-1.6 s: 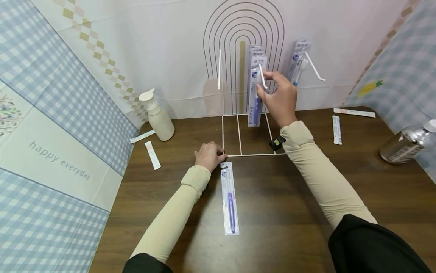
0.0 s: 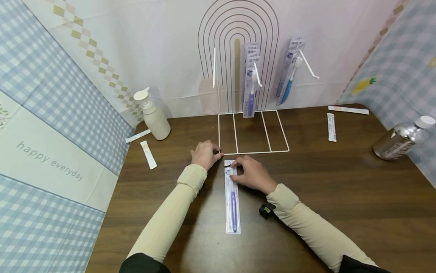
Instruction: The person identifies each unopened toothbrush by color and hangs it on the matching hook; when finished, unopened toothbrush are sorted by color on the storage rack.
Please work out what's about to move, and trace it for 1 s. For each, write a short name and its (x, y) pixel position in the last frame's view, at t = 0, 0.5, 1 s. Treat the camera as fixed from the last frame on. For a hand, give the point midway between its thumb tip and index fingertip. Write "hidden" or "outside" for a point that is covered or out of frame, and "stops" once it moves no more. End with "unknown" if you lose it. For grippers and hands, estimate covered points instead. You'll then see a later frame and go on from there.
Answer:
packaged purple toothbrush: (232, 197) (255, 160) (264, 123)
right hand: (233, 172) (256, 143) (270, 107)

